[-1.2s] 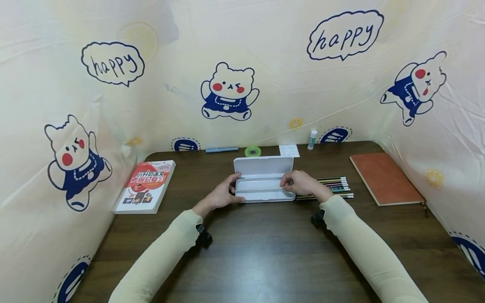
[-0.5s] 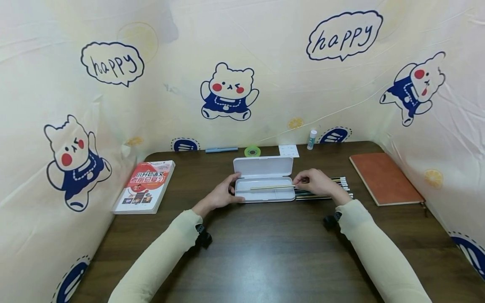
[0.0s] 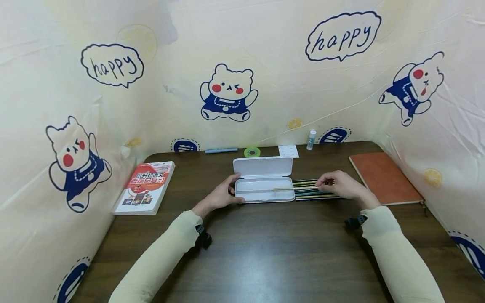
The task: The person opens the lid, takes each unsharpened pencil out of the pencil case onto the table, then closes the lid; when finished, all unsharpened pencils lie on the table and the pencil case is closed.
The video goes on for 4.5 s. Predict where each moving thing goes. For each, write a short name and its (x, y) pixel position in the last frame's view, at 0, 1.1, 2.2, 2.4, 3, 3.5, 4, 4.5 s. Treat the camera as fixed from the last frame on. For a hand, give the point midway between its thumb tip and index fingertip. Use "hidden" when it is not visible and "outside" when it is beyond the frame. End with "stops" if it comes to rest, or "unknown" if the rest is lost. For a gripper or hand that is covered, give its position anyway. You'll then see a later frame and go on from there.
pale yellow unsharpened pencil: (296, 189) (324, 201) stops
right hand: (311, 187) (338, 199) (305, 177) (297, 174) (283, 165) (284, 166) (284, 178) (280, 186)

